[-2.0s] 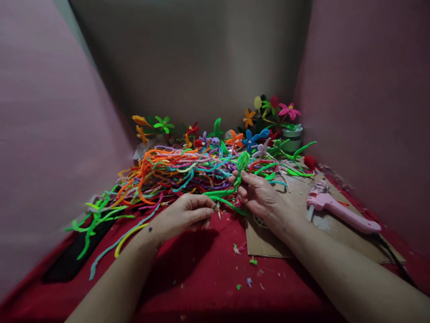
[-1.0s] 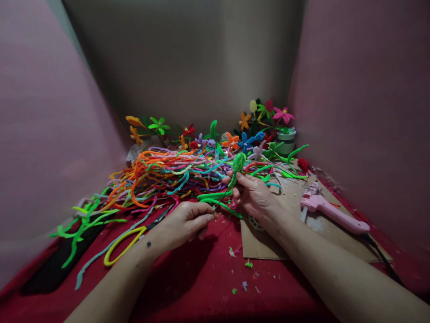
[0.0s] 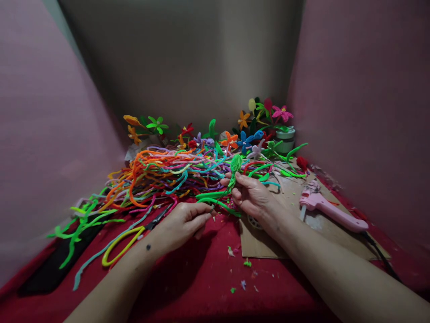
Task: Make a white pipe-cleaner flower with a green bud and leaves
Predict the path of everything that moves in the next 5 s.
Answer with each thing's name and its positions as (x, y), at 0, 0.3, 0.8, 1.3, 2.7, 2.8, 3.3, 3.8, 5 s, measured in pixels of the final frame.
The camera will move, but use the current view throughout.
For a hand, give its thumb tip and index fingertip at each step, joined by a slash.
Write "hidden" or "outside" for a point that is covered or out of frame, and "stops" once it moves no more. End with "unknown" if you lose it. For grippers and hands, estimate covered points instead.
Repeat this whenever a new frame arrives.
green pipe-cleaner bud: (236, 164) (237, 164) (235, 165) (232, 166) (219, 171) (218, 172) (214, 172) (215, 172) (201, 170)
thin dark green stem wire: (216, 206) (223, 208) (223, 203) (221, 204) (223, 231) (225, 232) (223, 221) (223, 220) (202, 235)
left hand: (213, 216)/(217, 220) (221, 218)/(222, 229) (221, 215)/(227, 217) (218, 215)/(223, 219) (226, 189)/(225, 187) (226, 189)/(226, 185) (225, 187)/(226, 188) (223, 190)/(222, 192) (208, 189)/(207, 189)
right hand: (234, 174)/(236, 179) (235, 174)/(234, 176) (233, 174)/(228, 177) (230, 177)/(229, 182) (222, 186)/(220, 190) (222, 187)/(220, 190) (221, 190)/(225, 189) (222, 195)/(221, 194) (250, 220)/(240, 205)

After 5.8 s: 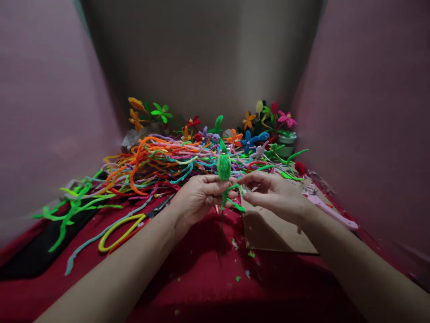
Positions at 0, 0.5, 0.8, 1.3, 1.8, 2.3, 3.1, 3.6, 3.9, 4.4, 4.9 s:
green pipe-cleaner bud: (224, 167) (218, 166) (219, 167) (220, 167) (237, 176) (236, 176) (243, 174) (243, 175) (243, 174) (246, 175) (247, 175)
floral tape roll: (246, 193) (239, 191) (242, 196) (258, 195) (252, 203) (247, 204) stops
left hand: (230, 185)/(235, 182) (226, 184)/(228, 182) (227, 184)/(228, 183) (228, 185)/(230, 185) (241, 192)/(235, 196) (236, 191)/(231, 193) (243, 197)/(234, 184) (233, 195)/(235, 195) (236, 194)/(236, 193) (234, 191)/(237, 191) (239, 190)/(236, 192)
right hand: (242, 195)/(238, 187) (235, 196)/(229, 190) (236, 195)/(231, 200) (244, 183)/(245, 190) (235, 190)/(239, 199) (232, 192)/(228, 188) (238, 189)/(237, 183) (239, 189)/(240, 185) (238, 188)/(239, 182) (239, 189)/(240, 182) (242, 193)/(243, 188)

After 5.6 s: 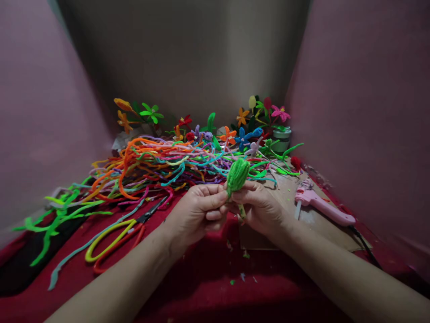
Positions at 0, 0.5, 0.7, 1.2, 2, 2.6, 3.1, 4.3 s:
green pipe-cleaner bud: (237, 176) (236, 171) (235, 171) (221, 157) (223, 162) (222, 167) (219, 162) (225, 160)
floral tape roll: (241, 211) (238, 205) (238, 204) (225, 193) (228, 192) (227, 194) (227, 192) (230, 190)
left hand: (231, 193)/(229, 202) (230, 193)/(231, 198) (228, 191)/(228, 201) (214, 183)/(213, 191) (217, 183)/(215, 194) (212, 186)/(214, 195) (213, 180)/(213, 191) (219, 183)/(219, 194)
right hand: (231, 197)/(229, 191) (229, 189)/(232, 184) (228, 187)/(232, 188) (214, 181)/(213, 179) (215, 182)/(213, 178) (213, 182)/(215, 177) (216, 183)/(217, 183) (217, 177)/(216, 177)

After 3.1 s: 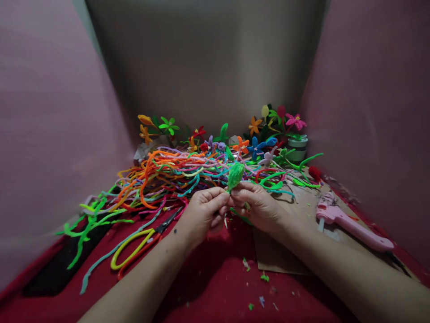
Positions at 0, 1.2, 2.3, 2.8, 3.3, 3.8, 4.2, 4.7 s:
green pipe-cleaner bud: (235, 176) (242, 174) (250, 172) (248, 175) (249, 174) (244, 179) (241, 176) (242, 174)
floral tape roll: (245, 207) (247, 205) (247, 198) (247, 201) (247, 200) (241, 206) (242, 208) (245, 210)
left hand: (230, 194)/(230, 206) (236, 197)/(236, 208) (235, 200)/(235, 192) (254, 221)/(251, 227) (247, 220)/(247, 225) (230, 201)/(229, 198) (235, 196)/(233, 207) (233, 199)/(234, 211)
right hand: (232, 197)/(234, 197) (234, 192)/(232, 191) (238, 185)/(238, 184) (237, 187)/(238, 188) (237, 186)/(239, 187) (235, 190)/(233, 187) (232, 193)/(230, 190) (236, 196)/(233, 201)

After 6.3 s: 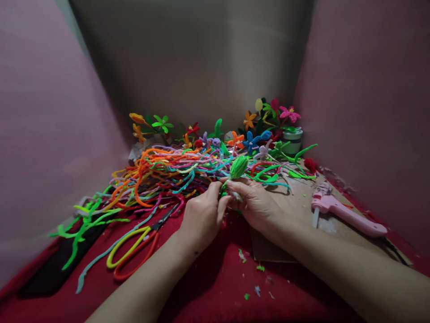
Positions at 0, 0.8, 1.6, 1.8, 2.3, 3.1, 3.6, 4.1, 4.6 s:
green pipe-cleaner bud: (239, 167) (235, 168) (232, 168) (231, 168) (233, 167) (229, 168) stops
left hand: (227, 195)/(225, 191) (224, 188)/(227, 197) (226, 189)/(227, 198) (224, 188)/(225, 199) (228, 192)/(228, 198) (223, 186)/(220, 198) (222, 189)/(225, 197) (227, 192)/(224, 204) (211, 188)/(211, 186)
right hand: (228, 185)/(225, 182) (225, 188)/(219, 182) (225, 189)/(223, 190) (227, 187)/(227, 191) (227, 186)/(228, 186) (224, 188)/(225, 191) (226, 189)/(227, 191) (227, 189)/(229, 188) (227, 188)/(231, 191)

